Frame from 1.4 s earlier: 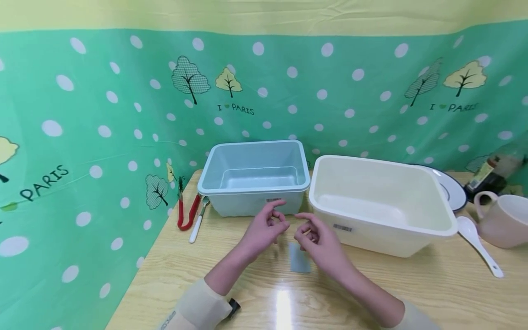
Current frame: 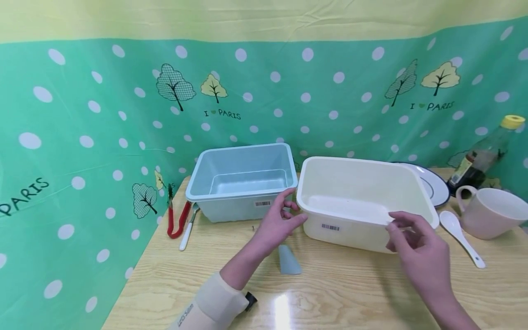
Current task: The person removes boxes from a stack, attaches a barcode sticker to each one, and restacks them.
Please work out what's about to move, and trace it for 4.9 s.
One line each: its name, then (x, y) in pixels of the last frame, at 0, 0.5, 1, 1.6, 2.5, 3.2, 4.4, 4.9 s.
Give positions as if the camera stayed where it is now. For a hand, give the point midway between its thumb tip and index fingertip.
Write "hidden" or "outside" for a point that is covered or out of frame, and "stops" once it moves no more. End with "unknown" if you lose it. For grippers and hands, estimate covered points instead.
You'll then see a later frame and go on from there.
white plastic box: (364, 203) (364, 203) (366, 203) (368, 206) (375, 198) (382, 183) (340, 155) (305, 149)
left hand: (299, 202) (300, 202) (304, 202) (306, 205) (310, 191) (307, 177) (261, 151) (230, 150)
right hand: (390, 220) (437, 209) (419, 208) (413, 211) (435, 205) (447, 189) (412, 153) (367, 144)

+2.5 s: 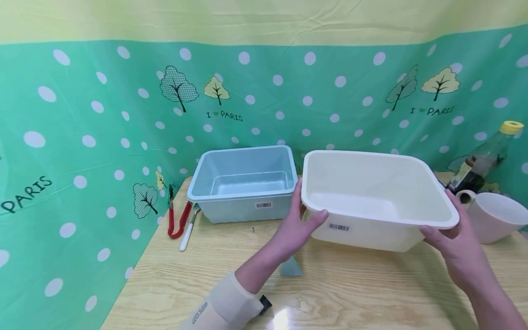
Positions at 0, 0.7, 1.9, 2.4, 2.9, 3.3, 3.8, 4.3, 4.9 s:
white plastic box: (376, 200) (383, 185) (343, 157) (307, 150) (275, 146) (257, 145) (246, 146) (248, 155) (257, 168)
left hand: (311, 193) (309, 179) (264, 152) (234, 151) (202, 146) (184, 147) (173, 151) (185, 156) (198, 169)
right hand: (435, 207) (448, 192) (413, 156) (369, 147) (336, 143) (314, 143) (300, 144) (298, 151) (303, 166)

